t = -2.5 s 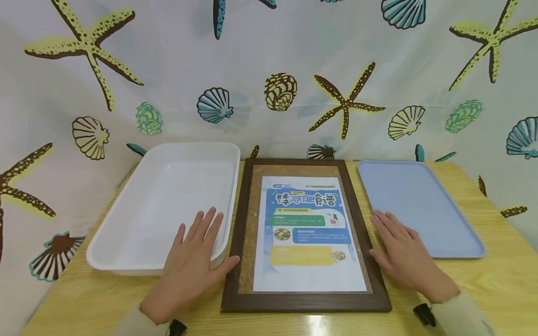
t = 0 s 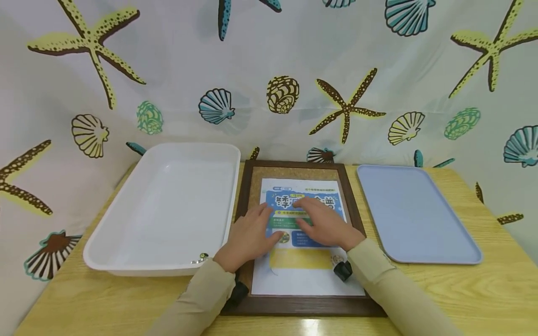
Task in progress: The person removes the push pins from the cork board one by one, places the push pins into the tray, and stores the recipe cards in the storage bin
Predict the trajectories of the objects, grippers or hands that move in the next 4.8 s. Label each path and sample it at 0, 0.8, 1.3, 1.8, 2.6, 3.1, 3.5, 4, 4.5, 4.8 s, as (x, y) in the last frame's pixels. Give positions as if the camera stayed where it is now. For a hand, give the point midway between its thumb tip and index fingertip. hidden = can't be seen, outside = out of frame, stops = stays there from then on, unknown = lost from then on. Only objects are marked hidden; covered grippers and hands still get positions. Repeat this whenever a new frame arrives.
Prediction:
small push pin: hidden hidden hidden (277, 194) (267, 192) stops
right hand: (278, 208) (264, 199) (264, 195) (262, 192) (252, 188) stops

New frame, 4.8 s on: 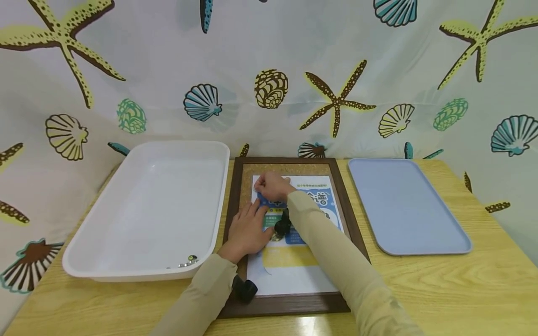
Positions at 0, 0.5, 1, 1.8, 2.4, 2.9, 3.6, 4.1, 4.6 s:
small push pin: (256, 189) (256, 189) (259, 189) (286, 195) (318, 204) (341, 212) (374, 215) (380, 214) (374, 213)
right hand: (244, 185) (243, 187) (245, 187) (270, 191) (301, 200) (322, 205) (349, 206) (355, 207) (350, 207)

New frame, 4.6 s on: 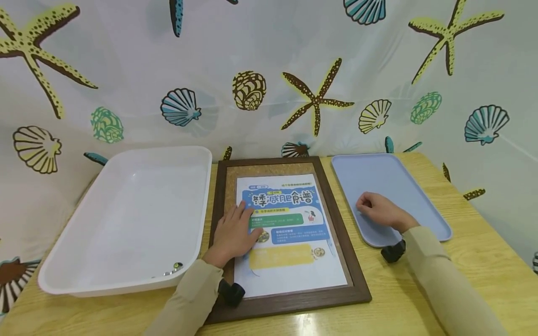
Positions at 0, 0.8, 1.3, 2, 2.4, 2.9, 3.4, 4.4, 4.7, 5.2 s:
laminated recipe card: (282, 231) (282, 231) (282, 231) (282, 231) (282, 231) (282, 231) (283, 230) (285, 221) (286, 214) (291, 217)
left hand: (245, 214) (245, 213) (245, 213) (244, 214) (232, 209) (229, 205) (229, 204) (233, 199) stops
right hand: (335, 204) (311, 197) (298, 201) (297, 204) (297, 204) (297, 204) (298, 204) (302, 199) (307, 200) (313, 202)

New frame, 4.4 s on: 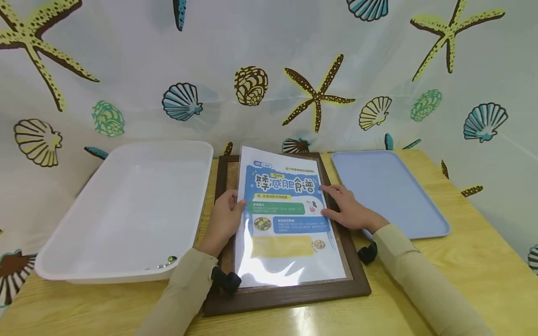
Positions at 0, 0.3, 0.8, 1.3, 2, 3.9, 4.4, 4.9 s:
laminated recipe card: (286, 217) (286, 210) (292, 213) (289, 208) (248, 207) (138, 199) (145, 207) (146, 213)
left hand: (234, 195) (233, 191) (235, 194) (233, 186) (194, 189) unknown
right hand: (303, 195) (307, 196) (314, 198) (315, 194) (281, 191) (185, 190) (192, 181) (195, 181)

